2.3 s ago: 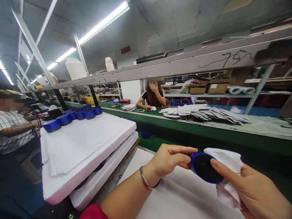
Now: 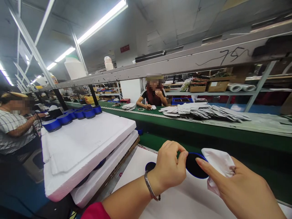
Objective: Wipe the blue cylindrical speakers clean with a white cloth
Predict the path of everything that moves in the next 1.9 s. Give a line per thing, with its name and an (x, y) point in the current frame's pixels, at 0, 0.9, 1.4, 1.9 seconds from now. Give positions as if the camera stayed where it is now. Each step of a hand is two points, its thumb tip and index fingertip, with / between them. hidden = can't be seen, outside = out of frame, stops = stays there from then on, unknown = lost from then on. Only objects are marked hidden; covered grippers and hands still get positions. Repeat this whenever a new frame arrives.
blue cylindrical speaker: (197, 165) (198, 165) (189, 164) (193, 166)
white cloth: hidden (217, 165) (199, 163) (210, 169)
left hand: (186, 153)/(184, 157) (215, 189)/(201, 149) (191, 172)/(193, 154) (196, 175)/(196, 155)

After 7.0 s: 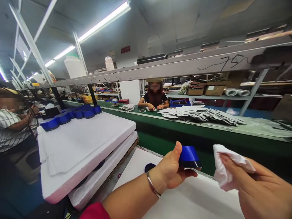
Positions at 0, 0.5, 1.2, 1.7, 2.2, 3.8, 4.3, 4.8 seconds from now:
blue cylindrical speaker: (189, 158) (191, 163) (189, 159) (193, 163) (189, 157) hidden (194, 162) (193, 167)
white cloth: (228, 165) (207, 166) (211, 168) (212, 166) (206, 168) hidden hidden (208, 164)
left hand: (182, 135)/(193, 154) (196, 155)/(191, 154) (202, 157)/(190, 148) (198, 153)/(193, 150) (188, 144)/(192, 146) unknown
right hand: (215, 155)/(218, 157) (202, 154)/(200, 158) (204, 155)/(205, 156) (207, 155)/(207, 157) (202, 160)/(201, 160) unknown

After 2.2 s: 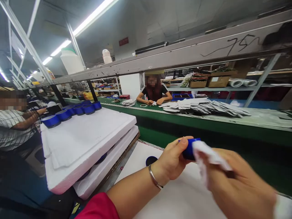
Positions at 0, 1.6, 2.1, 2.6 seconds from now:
blue cylindrical speaker: (190, 149) hidden (195, 154) (194, 159)

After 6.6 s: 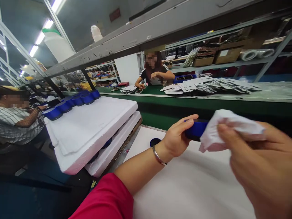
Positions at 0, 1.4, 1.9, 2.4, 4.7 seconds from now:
blue cylindrical speaker: (197, 130) (202, 131) (208, 137) (206, 139) (201, 126)
white cloth: hidden (224, 129) (229, 129) (230, 129) (241, 129)
left hand: (197, 119)/(199, 117) (195, 117)/(197, 116) (211, 124)/(205, 125) (215, 129)/(202, 126) (200, 112)/(202, 122)

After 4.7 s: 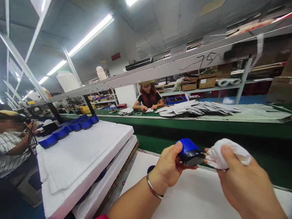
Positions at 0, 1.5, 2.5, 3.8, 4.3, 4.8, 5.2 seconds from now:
blue cylindrical speaker: (190, 153) (186, 156) (192, 160) (186, 156) (196, 162) (187, 163) (202, 168)
white cloth: (226, 154) (211, 160) (214, 161) (207, 169) (231, 158) (203, 163) (226, 157)
left hand: (184, 141)/(192, 147) (178, 137)/(190, 145) (176, 140)/(191, 145) (183, 144)/(182, 146) (185, 145)/(188, 148) (187, 148)/(188, 152) (187, 147)/(194, 150)
right hand: (219, 144)/(221, 148) (202, 147)/(206, 151) (210, 147)/(216, 157) (204, 158)/(213, 168) (230, 147)/(238, 156) (199, 159)/(212, 168) (222, 148)/(229, 155)

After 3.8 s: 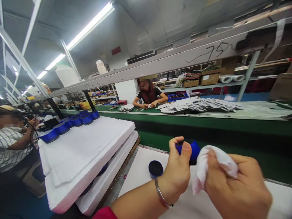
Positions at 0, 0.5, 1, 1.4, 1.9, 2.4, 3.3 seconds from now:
blue cylindrical speaker: (189, 152) (200, 158) (190, 159) (206, 164) (200, 162) (193, 154) (193, 151)
white cloth: (211, 164) (236, 155) (207, 158) (230, 154) (238, 162) (215, 158) (221, 160)
left hand: (187, 140)/(185, 141) (190, 141)/(191, 144) (192, 144)/(190, 148) (193, 142)/(198, 146) (189, 144)/(202, 149) (180, 132)/(191, 138) (175, 139)/(196, 143)
right hand: (209, 154)/(217, 164) (236, 143)/(243, 152) (203, 155)/(216, 164) (227, 144)/(233, 151) (231, 147)/(235, 156) (215, 147)/(220, 152) (211, 150)/(216, 160)

